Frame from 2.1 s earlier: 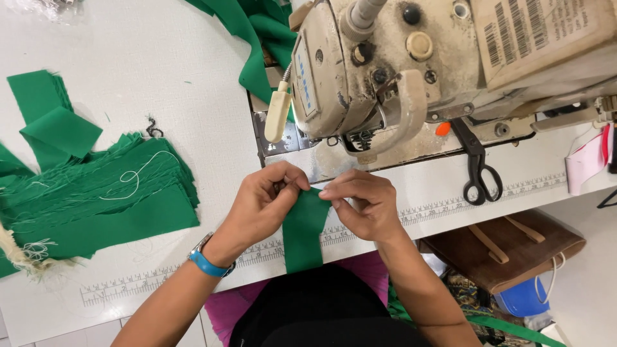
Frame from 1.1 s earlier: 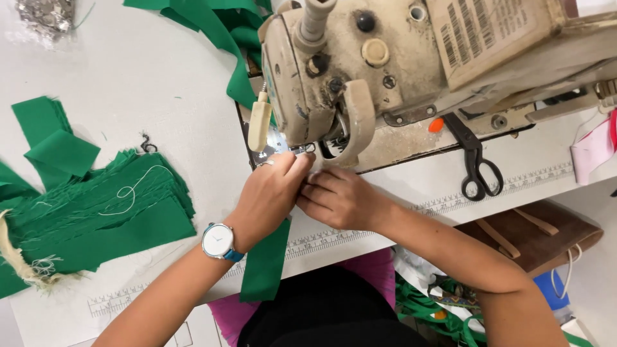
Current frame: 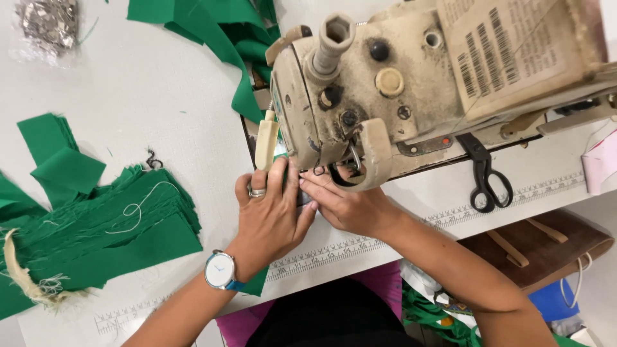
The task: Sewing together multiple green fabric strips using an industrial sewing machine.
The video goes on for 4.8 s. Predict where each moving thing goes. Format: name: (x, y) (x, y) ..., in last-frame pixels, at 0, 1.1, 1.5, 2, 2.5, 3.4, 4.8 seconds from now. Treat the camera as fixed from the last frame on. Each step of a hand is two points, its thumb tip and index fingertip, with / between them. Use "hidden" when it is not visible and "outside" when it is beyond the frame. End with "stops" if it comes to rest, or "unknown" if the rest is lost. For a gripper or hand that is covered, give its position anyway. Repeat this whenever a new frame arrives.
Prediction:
green fabric strip: (256, 278) (243, 262) (242, 263) (238, 259) (237, 241) (228, 98) (228, 98)
green fabric strip: hidden hidden hidden hidden hidden (72, 270) (313, 279)
left hand: (316, 202)/(293, 163) (296, 191)/(295, 179) (297, 185)/(300, 167) (290, 186)/(297, 163) (278, 166)/(285, 149) (170, 238)/(149, 233) (306, 245)/(309, 240)
right hand: (314, 197)/(297, 180) (314, 193)/(300, 178) (312, 192)/(300, 173) (312, 188)/(299, 166) (310, 194)/(297, 169) (323, 191)/(312, 172) (326, 246)/(321, 239)

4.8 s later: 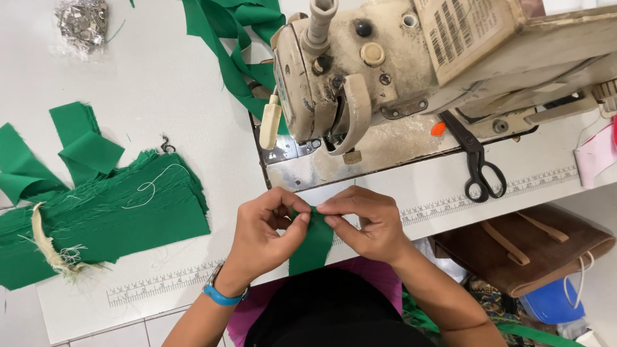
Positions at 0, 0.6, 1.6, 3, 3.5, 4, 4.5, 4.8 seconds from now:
green fabric strip: (311, 244) (312, 238) (313, 239) (251, 255) (233, 211) (226, 212) (238, 241) (241, 231)
left hand: (306, 214)/(309, 210) (309, 204)/(317, 195) (306, 213)/(312, 207) (313, 191)/(304, 158) (319, 195)/(296, 154) (311, 190)/(296, 149) (298, 183)/(297, 156) (287, 165)/(290, 146)
right hand: (324, 214)/(319, 206) (333, 206)/(329, 195) (342, 218)/(327, 216) (315, 183)/(305, 174) (314, 175)/(297, 161) (312, 177)/(296, 162) (316, 175)/(296, 159) (313, 171)/(298, 154)

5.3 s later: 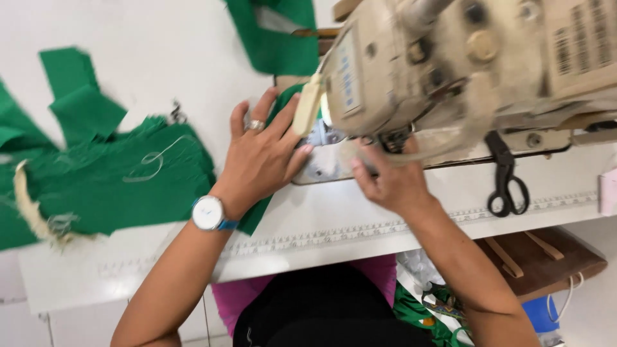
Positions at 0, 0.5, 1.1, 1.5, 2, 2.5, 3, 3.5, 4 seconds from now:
green fabric strip: (256, 212) (251, 53) stops
green fabric strip: hidden hidden (80, 211) (305, 267) (340, 249) (342, 252) (339, 247) (342, 250) (322, 237)
left hand: (311, 144)/(304, 114) (266, 139)/(266, 122) (190, 183)/(188, 185) (301, 231)/(298, 219) (328, 216)/(332, 208) (339, 222)/(343, 210) (339, 211)/(348, 206) (329, 220)/(341, 221) (317, 199)/(316, 177)
right hand: (353, 160)/(355, 141) (348, 167)/(342, 150) (348, 166)/(341, 152) (336, 257)/(323, 183) (359, 214)/(354, 203) (366, 222)/(357, 210) (359, 212)/(355, 203) (366, 223)/(360, 230) (354, 214)/(342, 216)

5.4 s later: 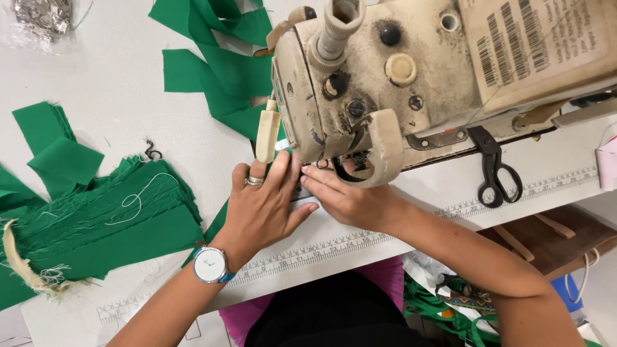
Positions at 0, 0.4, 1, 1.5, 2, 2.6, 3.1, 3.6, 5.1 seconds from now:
green fabric strip: (217, 224) (215, 222) (210, 222) (209, 218) (229, 250) (222, 253) (246, 100) (190, 91) (190, 91)
green fabric strip: hidden hidden hidden hidden hidden hidden (63, 268) (110, 283) (300, 245)
left hand: (317, 205)/(296, 155) (312, 201)/(298, 154) (306, 196)/(295, 153) (301, 195)/(295, 174) (292, 179)/(287, 160) (257, 167)/(256, 142) (163, 235)/(146, 225) (211, 243)/(211, 239) (303, 202)/(307, 196)
right hand: (318, 188)/(301, 176) (317, 187)/(299, 176) (315, 185)/(296, 170) (315, 190)/(302, 172) (313, 184)/(298, 164) (331, 179)/(317, 158) (205, 162)/(167, 142) (234, 280)/(210, 201) (330, 196)/(321, 189)

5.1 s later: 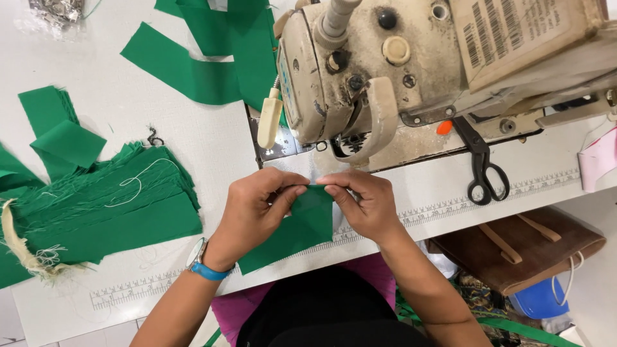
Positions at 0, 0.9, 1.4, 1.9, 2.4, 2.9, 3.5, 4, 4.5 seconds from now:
green fabric strip: (299, 229) (305, 227) (308, 226) (297, 229) (267, 242) (269, 255) (262, 243) (261, 244) (255, 234)
left hand: (303, 188)/(307, 182) (304, 197)/(309, 185) (302, 193)/(311, 192) (290, 192)/(297, 177) (283, 176)/(291, 159) (296, 189)/(295, 171) (315, 184)/(296, 143) (319, 193)/(299, 149) (308, 183)/(301, 152)
right hand: (328, 184)/(320, 178) (333, 184)/(326, 178) (338, 193)/(330, 190) (323, 207)/(312, 207) (296, 201)/(292, 201) (298, 201)/(297, 198) (308, 182)/(300, 162) (308, 188)/(302, 160) (310, 178)/(302, 161)

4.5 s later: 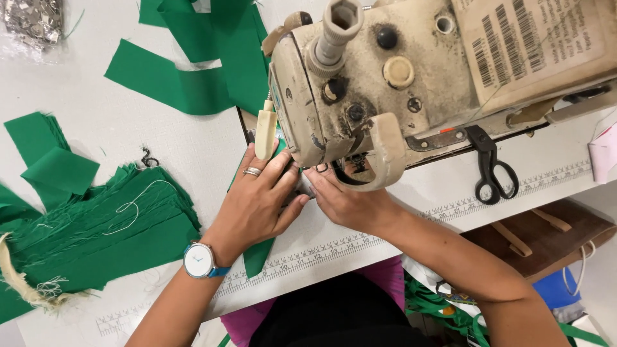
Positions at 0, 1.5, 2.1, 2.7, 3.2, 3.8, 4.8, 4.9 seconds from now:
green fabric strip: (257, 253) (266, 231) (222, 72) stops
green fabric strip: hidden hidden hidden (53, 297) (285, 298) (311, 250) stops
left hand: (308, 197)/(299, 165) (288, 172)/(276, 147) (211, 207)/(208, 200) (160, 237)/(152, 213) (293, 253)/(273, 248) (303, 200)/(310, 199) (305, 210)/(312, 204) (305, 211)/(312, 207)
right hand: (310, 191)/(300, 173) (331, 180)/(317, 160) (330, 180)/(319, 165) (323, 190)/(314, 182) (319, 284)/(297, 221) (336, 203)/(330, 197) (336, 206)/(329, 203) (337, 209)/(329, 211)

